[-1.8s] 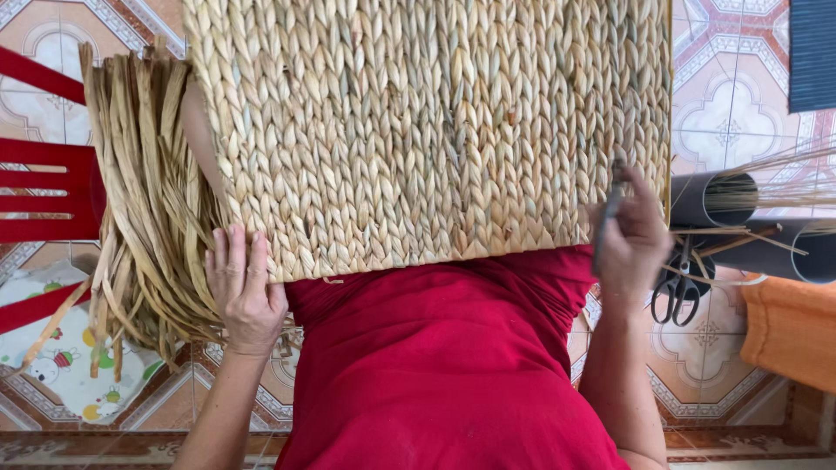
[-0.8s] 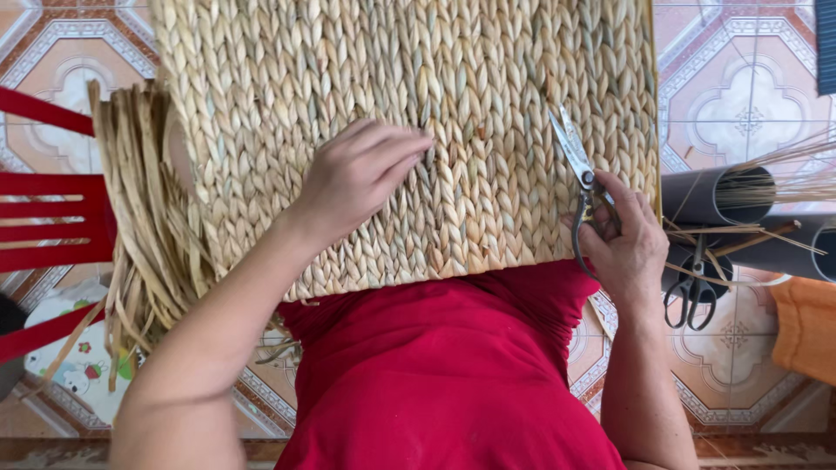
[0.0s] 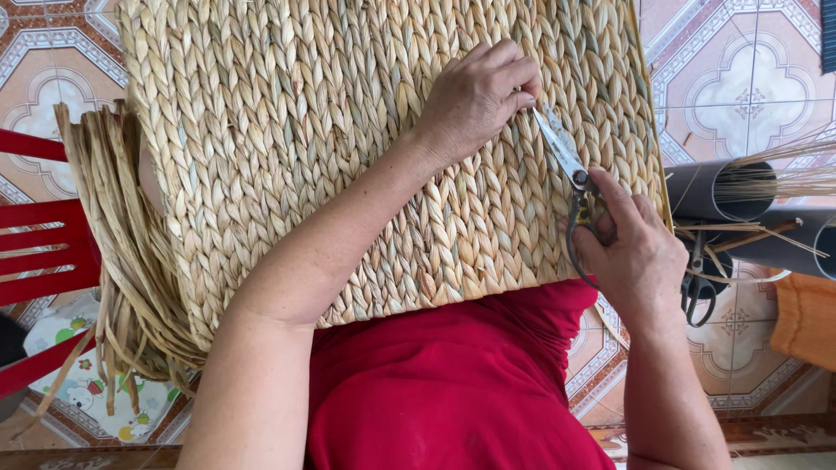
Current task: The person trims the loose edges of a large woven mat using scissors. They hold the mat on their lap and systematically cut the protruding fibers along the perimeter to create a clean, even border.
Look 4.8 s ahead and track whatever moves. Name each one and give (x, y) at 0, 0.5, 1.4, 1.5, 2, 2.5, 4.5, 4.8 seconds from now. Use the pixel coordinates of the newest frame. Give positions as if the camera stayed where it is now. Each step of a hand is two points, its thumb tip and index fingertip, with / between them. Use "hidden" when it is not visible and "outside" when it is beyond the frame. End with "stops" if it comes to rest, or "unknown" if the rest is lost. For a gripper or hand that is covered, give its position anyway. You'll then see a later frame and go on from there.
large woven straw mat: (385, 131) (385, 131) (385, 131) (385, 131) (385, 131) (385, 131) (358, 78) (376, 141)
silver-bladed scissors with dark handles: (579, 180) (567, 176) (534, 203) (532, 201) (537, 211) (562, 205) (720, 264) (654, 244)
left hand: (537, 103)/(526, 94) (537, 105)/(525, 96) (480, 143)/(469, 140) (481, 145)/(469, 142) (472, 92)/(462, 97) (292, 66)/(279, 60) outside outside
right hand: (574, 234)/(594, 175) (568, 227)/(586, 169) (541, 250)/(545, 191) (541, 248)/(543, 190) (540, 254)/(547, 205) (564, 239)/(575, 197) (715, 254)/(737, 216) (642, 257)/(649, 230)

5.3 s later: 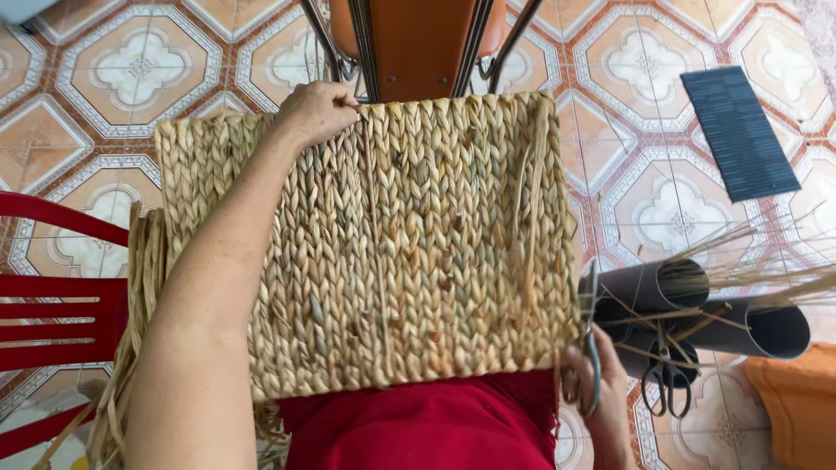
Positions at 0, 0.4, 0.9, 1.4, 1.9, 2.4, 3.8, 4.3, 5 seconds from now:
large woven straw mat: (379, 248) (376, 240) (381, 228) stops
silver-bladed scissors with dark handles: (588, 333) (625, 325) (623, 192) (600, 165) (598, 169) (594, 166) (573, 129) (601, 139) (572, 156)
bunch of long straw strand ends: (533, 196) (533, 196) (532, 217) (501, 198) (496, 187) (496, 188) (498, 164) (504, 161) (552, 184)
left hand: (352, 118)/(353, 115) (377, 106)/(384, 95) (548, 174)/(523, 156) (546, 137)/(524, 135) (553, 115)/(555, 107) (562, 117)/(557, 112) (554, 99)/(542, 104) (539, 113)/(517, 113) (560, 158)/(544, 174)
right hand: (569, 350)/(578, 325) (607, 340)/(621, 312) (606, 230)/(636, 191) (588, 202)/(612, 165) (590, 206)/(609, 169) (592, 206)/(604, 162) (568, 168)/(584, 128) (581, 175)/(612, 140) (565, 202)/(589, 153)

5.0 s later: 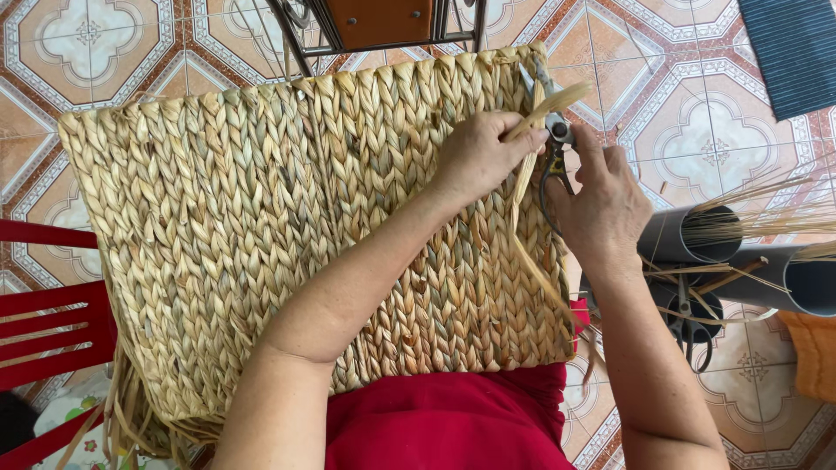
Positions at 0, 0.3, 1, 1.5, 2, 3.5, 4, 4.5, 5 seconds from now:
silver-bladed scissors with dark handles: (558, 132) (564, 137) (566, 152) (562, 153) (600, 80) (664, 208) (667, 272) (602, 304) (584, 314)
bunch of long straw strand ends: (522, 183) (515, 181) (462, 167) (463, 163) (427, 126) (234, 203) outside hidden hidden
left hand: (542, 135)/(525, 154) (541, 122)/(534, 139) (528, 77)/(533, 56) (538, 72)/(531, 72) (473, 8)/(466, 23) (117, 109)/(117, 129) (16, 291)/(18, 291) unknown
right hand: (551, 188)/(577, 128) (559, 186)/(577, 136) (559, 204)/(580, 148) (558, 206)/(574, 150) (579, 100)/(594, 70) (647, 228)/(663, 210) (650, 280)/(674, 253) (589, 334)/(618, 297) (576, 355)/(597, 309)

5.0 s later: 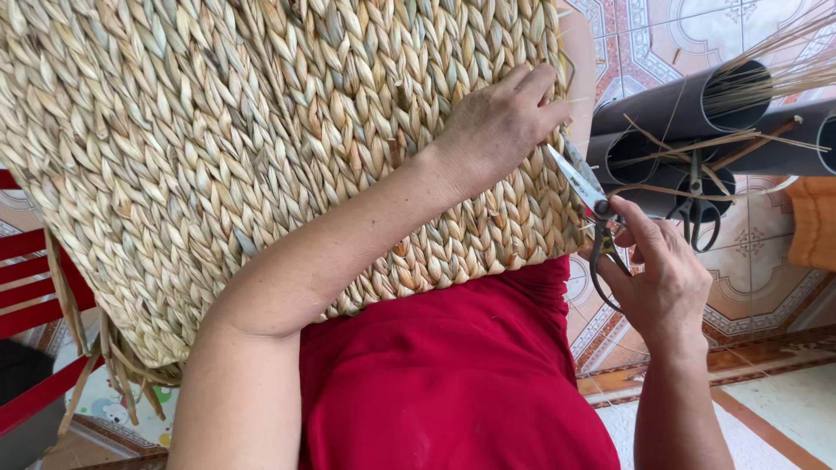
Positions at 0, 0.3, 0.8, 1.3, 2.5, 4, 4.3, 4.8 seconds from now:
silver-bladed scissors with dark handles: (601, 209) (591, 198) (607, 172) (595, 155) (622, 252) (642, 206) (604, 190) (624, 115)
left hand: (543, 117)/(557, 107) (557, 139)/(547, 120) (550, 97)/(531, 77) (552, 87)/(541, 86) (583, 190)/(576, 187) (551, 164)/(542, 165) (551, 154)/(543, 155) (499, 97)/(502, 83)
right hand: (591, 255)/(617, 202) (589, 250)/(604, 192) (600, 222)/(624, 164) (591, 213)/(610, 146) (605, 288)/(635, 241) (652, 251)/(651, 192) (624, 239)/(615, 177) (632, 171)/(635, 105)

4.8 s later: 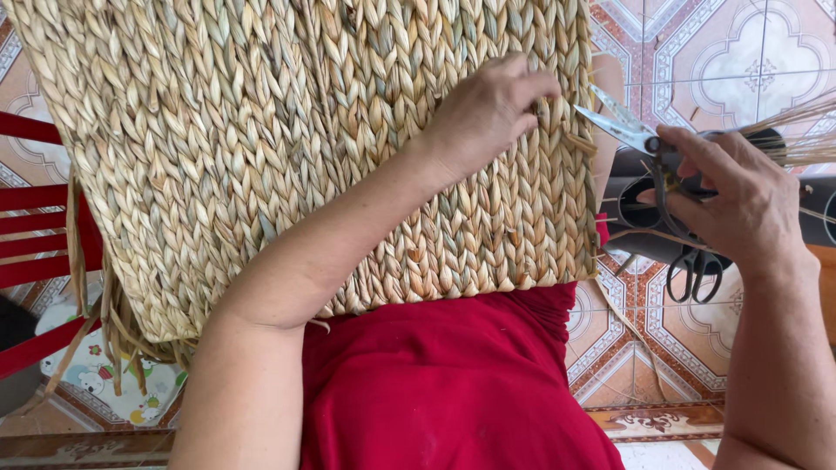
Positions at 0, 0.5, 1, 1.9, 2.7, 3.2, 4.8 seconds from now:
silver-bladed scissors with dark handles: (652, 145) (598, 132) (634, 97) (610, 46) (626, 4) outside outside
left hand: (539, 114)/(545, 100) (545, 94)/(528, 95) outside/(513, 2) outside outside outside outside
right hand: (653, 197)/(665, 136) (618, 180)/(615, 119) (638, 148)/(640, 95) (622, 97)/(625, 36) (629, 60)/outside (643, 45)/outside outside

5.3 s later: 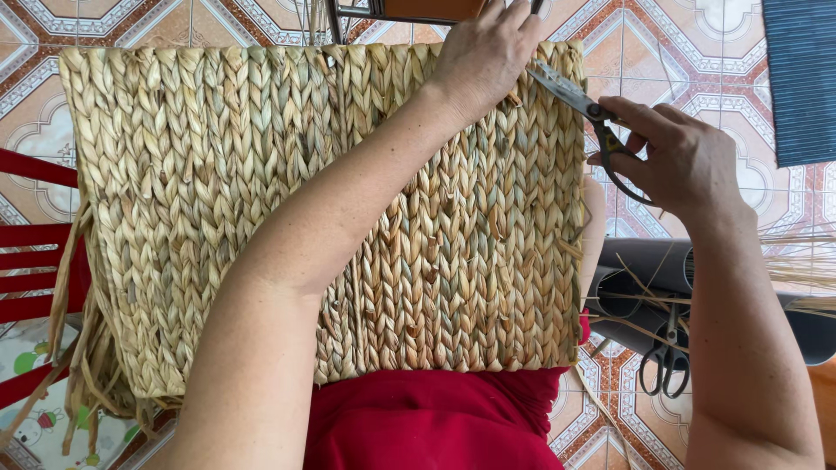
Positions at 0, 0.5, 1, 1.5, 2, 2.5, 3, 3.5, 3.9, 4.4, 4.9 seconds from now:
silver-bladed scissors with dark handles: (594, 111) (616, 108) (598, 130) (602, 144) (585, 147) (570, 149) (528, 147) (560, 149) (518, 154) (554, 136) (580, 159)
left hand: (516, 35)/(515, 33) (498, 66)/(522, 53) (472, 15)/(474, 15) (515, 161)/(513, 130) (530, 189)/(518, 188) (479, 102)/(468, 88) (475, 71)/(470, 74) (440, 111)/(434, 89) (446, 121)/(438, 115) (430, 39)/(410, 33) (396, 113)/(395, 102)
right hand: (601, 158)/(605, 109) (607, 160)/(625, 109) (601, 177)/(607, 127) (603, 187)/(611, 139) (597, 194)/(597, 144) (583, 192)/(579, 143) (546, 187)/(542, 140) (562, 196)/(572, 143) (530, 201)/(528, 147) (547, 182)/(559, 131) (558, 204)/(582, 151)

